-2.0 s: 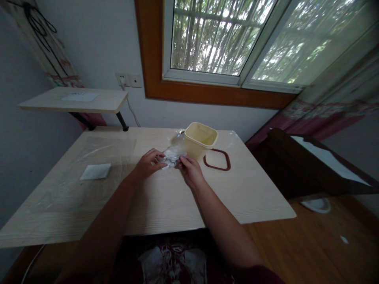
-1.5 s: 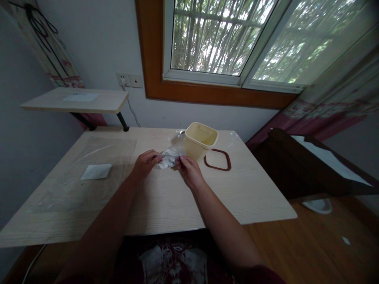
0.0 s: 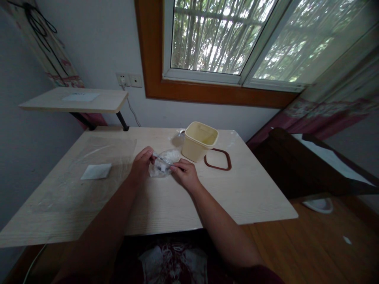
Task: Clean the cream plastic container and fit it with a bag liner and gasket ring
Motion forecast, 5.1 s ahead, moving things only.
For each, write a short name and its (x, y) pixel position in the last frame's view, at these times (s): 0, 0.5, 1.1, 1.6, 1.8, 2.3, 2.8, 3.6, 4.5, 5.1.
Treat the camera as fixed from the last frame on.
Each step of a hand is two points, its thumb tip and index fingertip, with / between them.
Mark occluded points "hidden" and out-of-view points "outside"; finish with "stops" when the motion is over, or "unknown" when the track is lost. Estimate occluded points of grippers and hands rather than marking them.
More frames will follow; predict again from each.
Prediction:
left hand: (153, 150)/(153, 159) (162, 156)/(163, 155) (160, 154)/(158, 155) (169, 164)/(168, 163) (170, 166)/(168, 165) (167, 164)/(166, 165) (162, 157)/(165, 154) (166, 161)/(168, 161) (159, 152)/(159, 151) (160, 152)/(159, 152)
right hand: (171, 167)/(169, 168) (172, 167)/(170, 169) (173, 165)/(172, 168) (171, 168)/(170, 163) (171, 168)/(171, 166) (172, 169)/(173, 170) (171, 167)/(170, 164) (172, 166)/(170, 165) (178, 163)/(176, 156) (172, 168)/(170, 158)

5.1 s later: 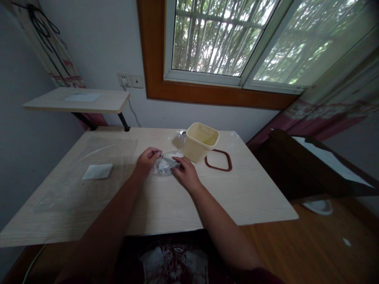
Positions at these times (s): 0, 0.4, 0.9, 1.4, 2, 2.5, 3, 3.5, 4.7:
clear plastic bag of crumpled tissues: (166, 164) (171, 165) (171, 167) (170, 168) (174, 166) (234, 153) (231, 151) (223, 154) (234, 156)
brown gasket ring: (219, 160) (219, 160) (219, 160) (219, 160) (219, 160) (219, 160) (219, 160) (219, 160) (228, 160)
left hand: (161, 153)/(160, 152) (173, 175)/(172, 153) (173, 171)/(173, 157) (170, 163)/(170, 155) (164, 155)/(159, 143) (163, 154)/(163, 150) (165, 157)/(166, 154) (165, 158)/(166, 155) (166, 159)/(167, 159)
right hand: (173, 168)/(172, 159) (180, 166)/(177, 163) (180, 166)/(176, 160) (180, 164)/(182, 156) (189, 162)/(187, 160) (261, 150)/(258, 147) (248, 148)/(246, 149) (237, 147)/(240, 142) (228, 163)/(227, 161)

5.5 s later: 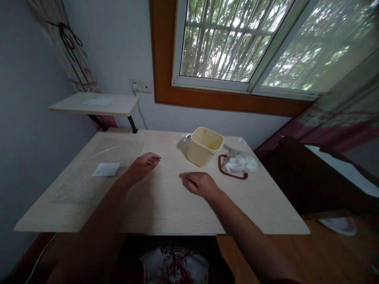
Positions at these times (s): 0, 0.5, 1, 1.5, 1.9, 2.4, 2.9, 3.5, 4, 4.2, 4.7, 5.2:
folded white tissue: (107, 169) (109, 169) (108, 168) (112, 166) (144, 167) (179, 171) (182, 173) (183, 174) (184, 175) (185, 178) (184, 177) (182, 173)
left hand: (158, 162)/(160, 160) (104, 176)/(109, 169) (105, 177)/(105, 175) (107, 170)/(107, 168) (138, 165)/(137, 165) (174, 168)/(170, 169) (175, 171)/(175, 171) (176, 172)/(175, 171) (176, 171)/(178, 171) (177, 170)/(180, 172) (179, 178)/(178, 169) (177, 171)/(175, 168)
right hand: (188, 181)/(182, 178) (187, 181)/(181, 178) (187, 180)/(182, 177) (187, 179)/(182, 177) (188, 179)/(182, 177) (187, 176)/(184, 181) (187, 175)/(185, 175) (186, 175)/(185, 176) (188, 175)/(185, 172) (189, 175)/(186, 175) (190, 173)/(186, 169) (188, 177)/(186, 167)

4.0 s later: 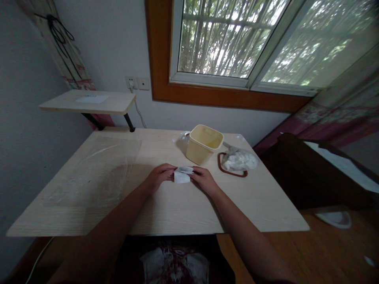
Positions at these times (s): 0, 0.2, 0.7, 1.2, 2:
left hand: (175, 171)/(177, 170) (175, 170)/(178, 171) (178, 178)/(177, 168) (175, 170)/(174, 168) (177, 172)/(176, 174)

